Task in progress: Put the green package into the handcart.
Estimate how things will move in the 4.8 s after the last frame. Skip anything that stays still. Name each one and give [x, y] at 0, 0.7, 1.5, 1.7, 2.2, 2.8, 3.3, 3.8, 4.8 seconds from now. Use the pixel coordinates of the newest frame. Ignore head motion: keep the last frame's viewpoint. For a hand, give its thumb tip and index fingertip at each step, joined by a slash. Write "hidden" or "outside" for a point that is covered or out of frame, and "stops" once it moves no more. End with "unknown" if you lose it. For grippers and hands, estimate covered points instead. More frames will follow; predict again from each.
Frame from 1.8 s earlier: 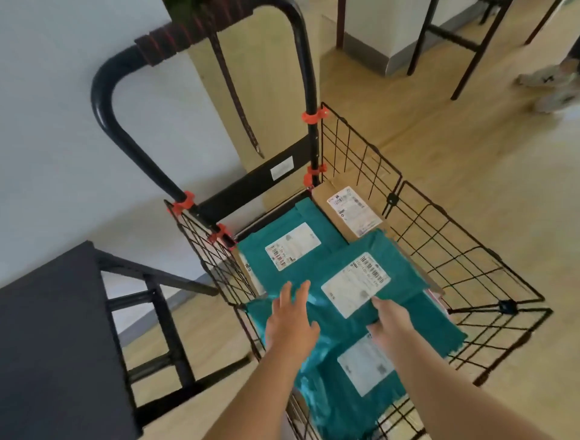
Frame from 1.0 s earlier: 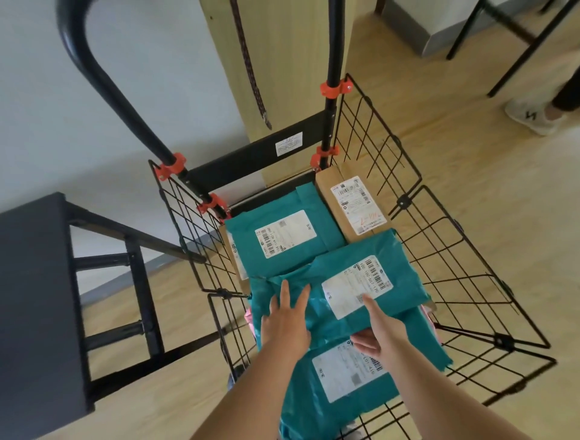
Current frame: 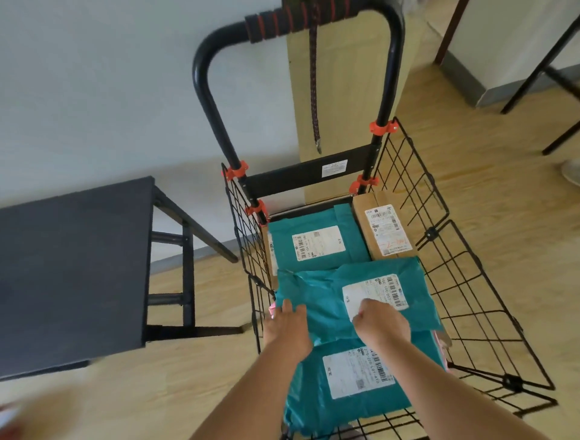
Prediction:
left hand: [303, 336]/[300, 303] [170, 370]/[175, 329] outside outside outside outside outside outside outside
right hand: [364, 312]/[362, 320] [232, 316]/[231, 321] outside outside outside outside outside outside outside

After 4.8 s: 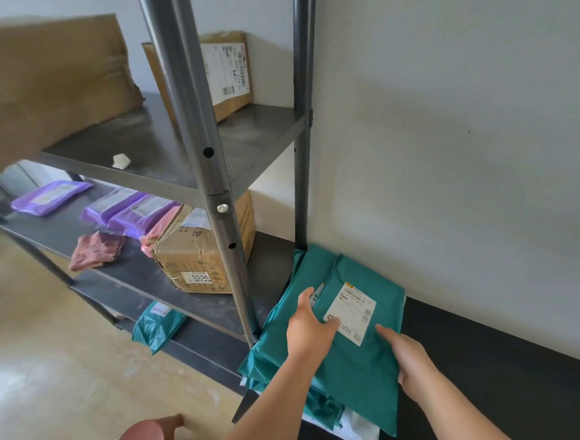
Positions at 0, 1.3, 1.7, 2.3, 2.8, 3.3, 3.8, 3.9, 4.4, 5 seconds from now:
green mailer bag with yellow-marked label: [355, 334] outside outside hidden hidden hidden hidden hidden hidden hidden
left hand: [335, 316]/[313, 286] outside outside unknown
right hand: [373, 328]/[371, 333] outside outside unknown

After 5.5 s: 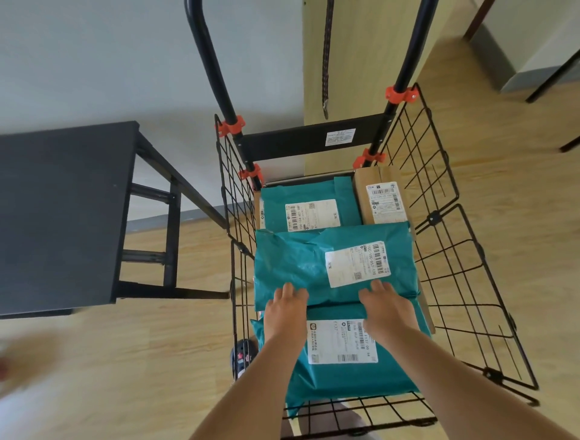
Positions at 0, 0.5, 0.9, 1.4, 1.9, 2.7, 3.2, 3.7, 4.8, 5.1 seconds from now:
left hand: [292, 319]/[304, 294] [274, 327]/[282, 294] [201, 345]/[212, 307] outside outside outside outside outside outside outside
right hand: [372, 315]/[362, 302] [350, 301]/[338, 293] [257, 314]/[252, 306] [45, 406]/[51, 404] outside outside outside outside outside outside

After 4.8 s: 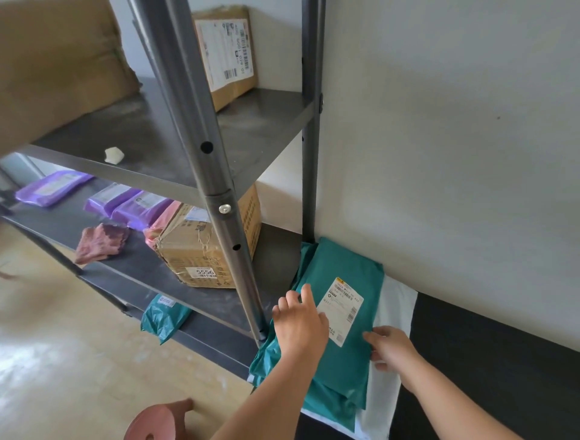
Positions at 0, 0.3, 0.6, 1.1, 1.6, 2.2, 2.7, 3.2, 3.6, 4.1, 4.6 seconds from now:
green mailer bag with yellow-marked label: [337, 316] [354, 322] [374, 331] [446, 371] outside outside hidden hidden hidden hidden hidden
left hand: [318, 306]/[304, 281] [336, 304]/[320, 279] [362, 309]/[355, 306] [406, 344]/[411, 342] outside outside outside unknown
right hand: [365, 334]/[367, 336] [366, 333]/[365, 339] [387, 335]/[385, 345] [468, 390]/[464, 388] outside outside unknown

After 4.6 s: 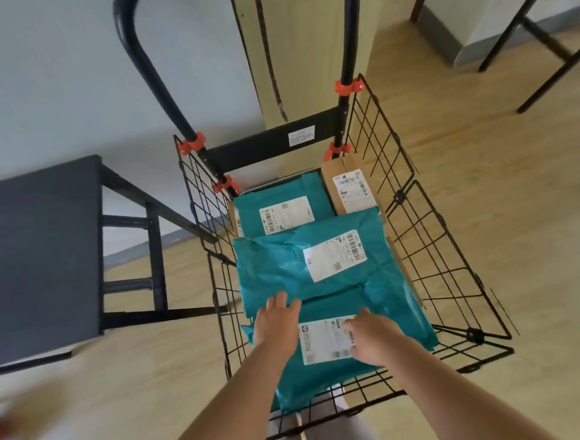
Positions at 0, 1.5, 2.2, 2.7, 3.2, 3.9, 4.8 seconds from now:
green mailer bag with yellow-marked label: [337, 343] [335, 324] stops
left hand: [290, 328]/[295, 298] outside/[10, 437] outside outside outside outside outside
right hand: [355, 345]/[345, 327] [48, 433]/[49, 413] outside outside outside outside outside

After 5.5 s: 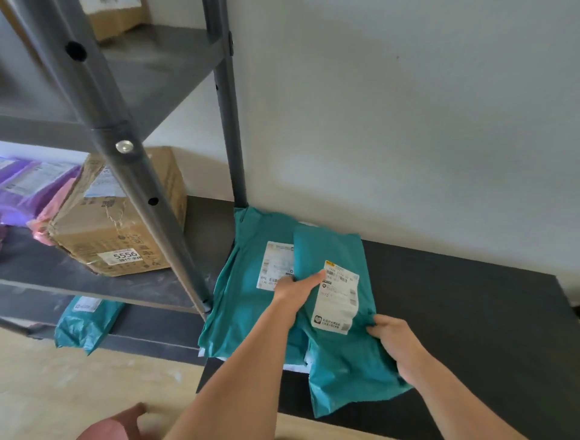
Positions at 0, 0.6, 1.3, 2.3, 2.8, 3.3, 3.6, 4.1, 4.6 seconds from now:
green mailer bag with yellow-marked label: [340, 316] [431, 357] outside outside outside outside outside outside outside
left hand: [325, 272]/[311, 281] [429, 340]/[415, 320] outside outside outside outside outside outside outside
right hand: [369, 336]/[356, 329] [456, 342]/[455, 332] outside outside outside outside outside outside outside

